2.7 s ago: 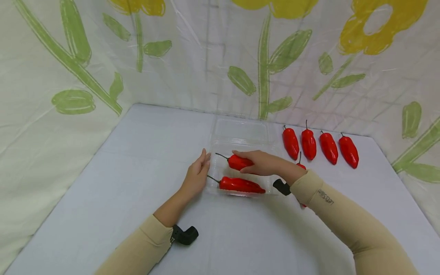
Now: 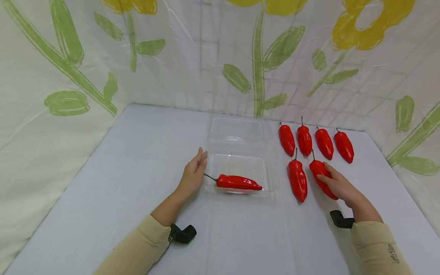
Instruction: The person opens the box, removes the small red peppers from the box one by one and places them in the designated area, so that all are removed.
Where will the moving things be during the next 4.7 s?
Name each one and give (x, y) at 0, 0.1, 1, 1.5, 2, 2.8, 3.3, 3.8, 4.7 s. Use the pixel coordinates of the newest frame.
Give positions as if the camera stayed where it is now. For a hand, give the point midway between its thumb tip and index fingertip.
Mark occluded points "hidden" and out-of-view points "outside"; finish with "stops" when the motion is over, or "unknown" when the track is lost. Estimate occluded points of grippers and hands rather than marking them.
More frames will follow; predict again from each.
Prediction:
right hand: (317, 169) (317, 170) (317, 172) (319, 172) (319, 166) (290, 156) (266, 154) (243, 155) (223, 175)

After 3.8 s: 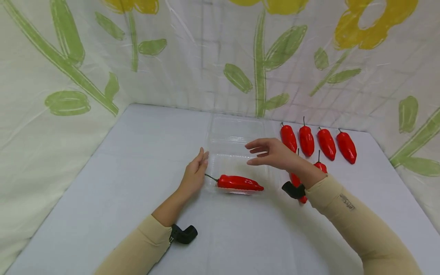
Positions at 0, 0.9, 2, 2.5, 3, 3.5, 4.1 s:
red pepper: (239, 183) (239, 183) (239, 182) (239, 173) (246, 167) (261, 161) (282, 161)
right hand: (245, 155) (224, 176) (226, 183) (228, 176) (235, 166) (250, 158) (275, 155)

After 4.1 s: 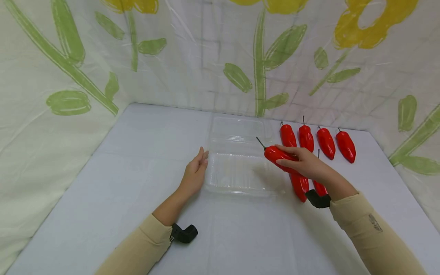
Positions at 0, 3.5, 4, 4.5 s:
red pepper: (282, 160) (344, 185) stops
right hand: (275, 154) (341, 175) (343, 174) unknown

